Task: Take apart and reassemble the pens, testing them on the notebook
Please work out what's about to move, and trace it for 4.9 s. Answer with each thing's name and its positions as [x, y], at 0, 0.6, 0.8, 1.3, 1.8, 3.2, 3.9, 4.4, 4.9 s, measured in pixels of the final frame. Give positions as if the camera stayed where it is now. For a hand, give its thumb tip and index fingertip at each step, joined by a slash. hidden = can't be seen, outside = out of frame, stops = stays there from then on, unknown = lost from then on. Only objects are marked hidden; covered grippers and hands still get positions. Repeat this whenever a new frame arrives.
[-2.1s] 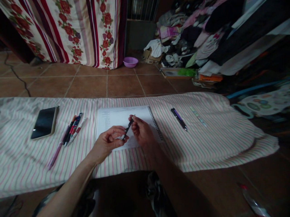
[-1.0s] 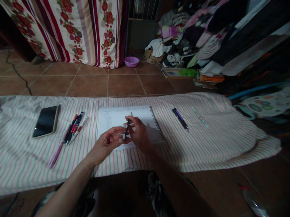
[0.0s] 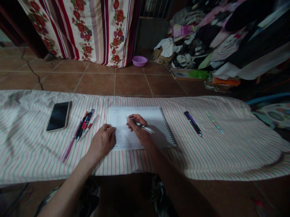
black and white pen: [140, 125] [125, 118] [124, 120] [122, 123] [120, 124] [124, 127] [121, 129] stops
left hand: [114, 133]/[117, 130] [117, 150]/[121, 141] [116, 153]/[122, 142] [116, 155]/[122, 144] [116, 153]/[120, 143] [118, 135]/[116, 128] [127, 142]/[127, 133] [128, 143]/[129, 133] [128, 144]/[130, 137]
right hand: [128, 119]/[129, 118] [115, 121]/[114, 124] [113, 124]/[112, 129] [112, 127]/[112, 132] [112, 128]/[112, 133] [116, 125]/[114, 122] [115, 125]/[113, 119] stops

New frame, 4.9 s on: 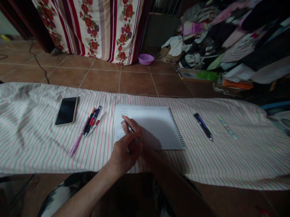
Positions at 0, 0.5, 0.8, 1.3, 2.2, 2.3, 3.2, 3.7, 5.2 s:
black and white pen: [130, 129] [130, 130] [130, 131] [129, 131] [132, 128] [131, 126] [128, 123] [127, 123] [162, 118]
left hand: [138, 144]/[140, 137] [141, 147]/[142, 136] [141, 147]/[142, 136] [139, 146]/[141, 138] [144, 162]/[145, 163] [136, 156]/[139, 157] [127, 152]/[132, 141] [126, 153]/[131, 142] [140, 138]/[136, 142]
right hand: [124, 124]/[121, 117] [123, 125]/[122, 118] [123, 125]/[121, 118] [123, 126]/[120, 119] [123, 123]/[121, 121] [123, 122]/[123, 118] [120, 125]/[119, 127] [120, 125]/[119, 126] [148, 115]/[144, 121]

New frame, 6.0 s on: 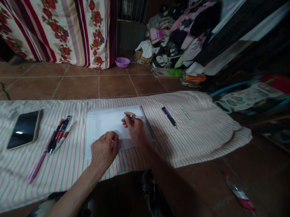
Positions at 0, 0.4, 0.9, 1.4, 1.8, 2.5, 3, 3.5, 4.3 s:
black and white pen: [133, 117] [160, 113] [200, 108] [190, 114] [188, 114] [185, 115] stops
white and red pen: [64, 136] [64, 136] [64, 136] [64, 136] [64, 136] [64, 136] [64, 136] [71, 129] [82, 128]
left hand: [116, 137]/[116, 138] [119, 141]/[119, 136] [119, 142]/[119, 136] [119, 142]/[119, 136] [119, 142]/[119, 136] [103, 140]/[105, 136] [64, 134]/[66, 130] [68, 133]/[68, 134] [83, 125]/[84, 123]
right hand: [126, 116]/[124, 114] [152, 114]/[147, 115] [200, 116]/[201, 115] [192, 118]/[192, 118] [191, 117]/[189, 116] [119, 123]/[117, 120] [108, 135]/[104, 133] [110, 133]/[105, 130] [113, 130]/[107, 127]

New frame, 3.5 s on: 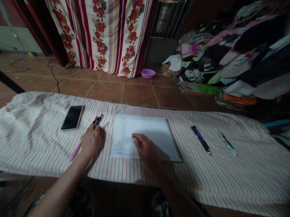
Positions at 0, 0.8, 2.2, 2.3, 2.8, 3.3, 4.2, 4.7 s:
white and red pen: [104, 127] [117, 128] [132, 131] [133, 131] [136, 132] [137, 134] [135, 133] [138, 132]
left hand: [101, 130]/[100, 130] [118, 126]/[117, 124] [135, 132]/[133, 129] [137, 132]/[134, 129] [140, 133]/[140, 130] [142, 136]/[141, 132] [134, 136]/[133, 133] [131, 135]/[130, 132]
right hand: [136, 139]/[132, 135] [140, 137]/[135, 133] [145, 131]/[142, 130] [146, 130]/[143, 130] [149, 130]/[147, 128] [147, 130]/[146, 130] [148, 132]/[146, 130] [149, 131]/[148, 129]

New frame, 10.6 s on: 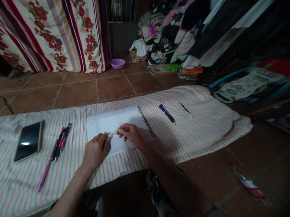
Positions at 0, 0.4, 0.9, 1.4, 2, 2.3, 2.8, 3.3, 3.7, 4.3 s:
white and red pen: [109, 135] [109, 135] [110, 136] [109, 136] [110, 135] [111, 136] [113, 134] stops
left hand: [109, 138]/[109, 137] [110, 138]/[109, 137] [110, 139]/[110, 138] [110, 138]/[109, 138] [111, 139]/[111, 135] [111, 139]/[111, 135] [112, 138]/[115, 131] stops
right hand: [118, 130]/[118, 132] [118, 129]/[118, 131] [118, 131]/[118, 132] [120, 130]/[118, 128] [120, 130]/[120, 129] [121, 130]/[120, 129] [124, 128]/[123, 128] [125, 127]/[124, 128] [127, 128]/[125, 129] [130, 126]/[127, 127]

